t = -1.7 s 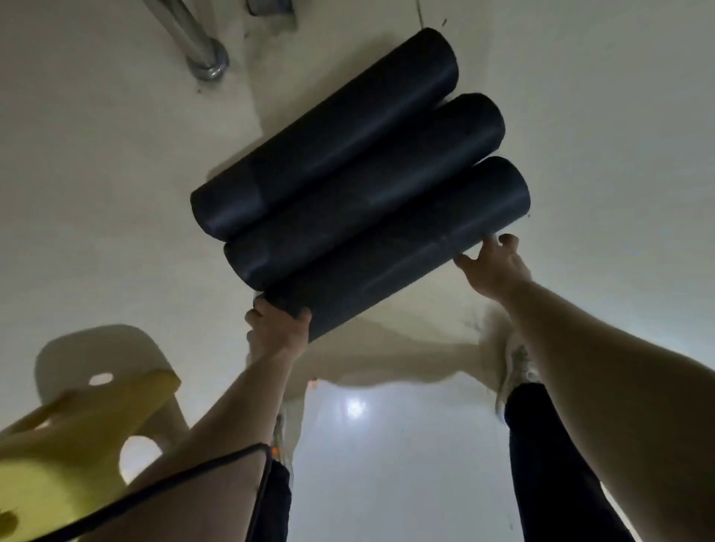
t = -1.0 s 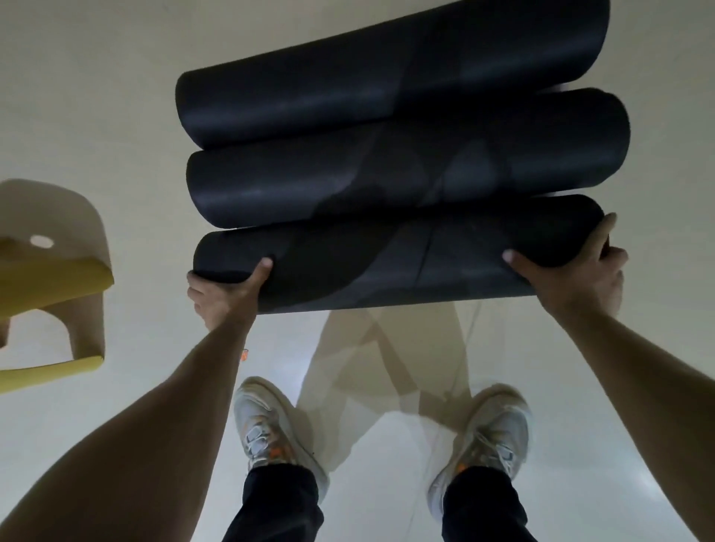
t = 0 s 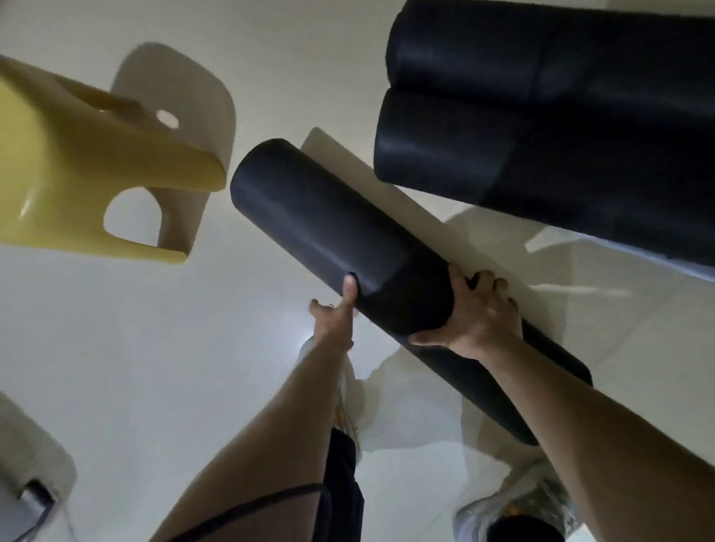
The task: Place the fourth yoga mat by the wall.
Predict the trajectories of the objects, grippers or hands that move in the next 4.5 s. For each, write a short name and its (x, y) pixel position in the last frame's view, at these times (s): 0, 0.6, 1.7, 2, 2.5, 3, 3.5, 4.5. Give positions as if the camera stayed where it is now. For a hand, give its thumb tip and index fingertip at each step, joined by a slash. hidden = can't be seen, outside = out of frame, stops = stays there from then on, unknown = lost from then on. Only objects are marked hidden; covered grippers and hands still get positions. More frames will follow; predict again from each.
rolled black yoga mat: (408, 285) (380, 289) outside outside outside outside outside outside
rolled black yoga mat: (553, 179) (553, 179) outside outside (37, 65) (6, 73) outside outside
left hand: (351, 270)/(312, 301) (367, 284)/(372, 289) unknown
right hand: (403, 340)/(451, 263) (384, 321)/(407, 259) unknown

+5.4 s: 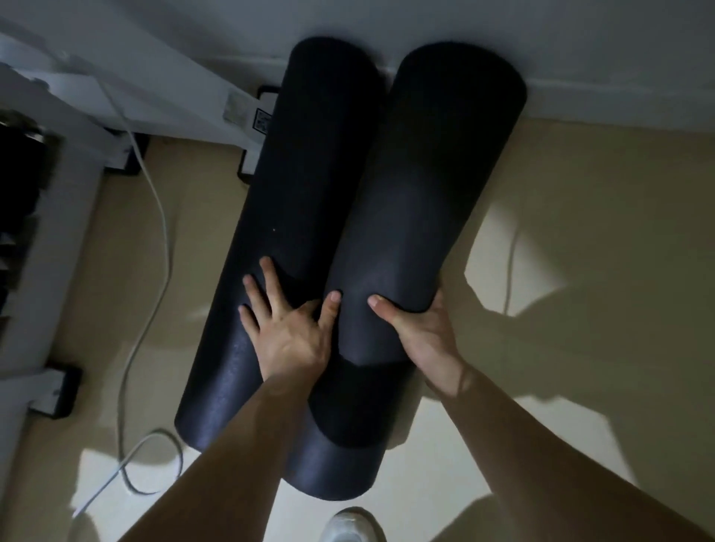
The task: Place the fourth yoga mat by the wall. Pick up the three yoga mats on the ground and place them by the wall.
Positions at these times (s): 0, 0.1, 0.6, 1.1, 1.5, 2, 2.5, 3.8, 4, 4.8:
rolled black yoga mat: (402, 268) (392, 261) (394, 269) (385, 265) (386, 255) stops
left hand: (338, 292)/(333, 302) (329, 296)/(321, 300) (355, 308)/(321, 288) (351, 308)/(301, 288) (378, 325)/(345, 283) unknown
right hand: (366, 304)/(413, 268) (356, 303)/(408, 264) (368, 277)/(433, 255) (363, 282)/(416, 259) (464, 263)/(504, 244) unknown

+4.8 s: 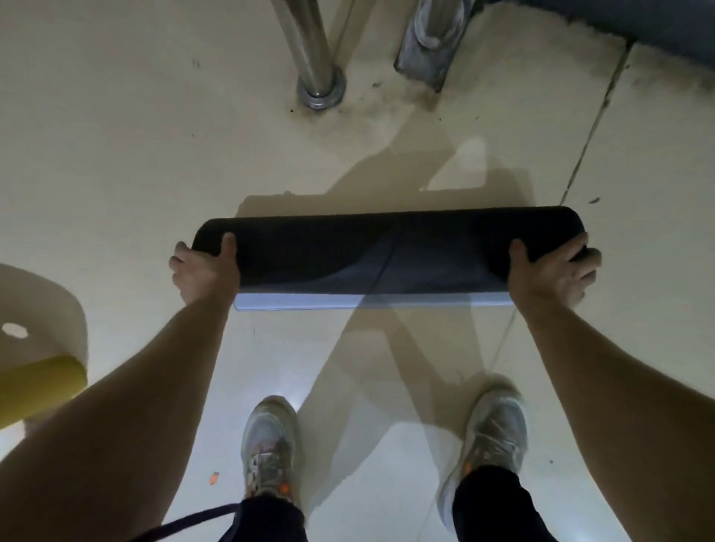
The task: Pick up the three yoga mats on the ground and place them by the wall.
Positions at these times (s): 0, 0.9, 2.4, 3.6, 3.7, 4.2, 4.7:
rolled black yoga mat: (389, 254) (387, 260) hidden outside outside outside outside
left hand: (229, 236)/(182, 249) (265, 277)/(201, 310) unknown
right hand: (517, 243)/(587, 239) (372, 301)/(351, 217) unknown

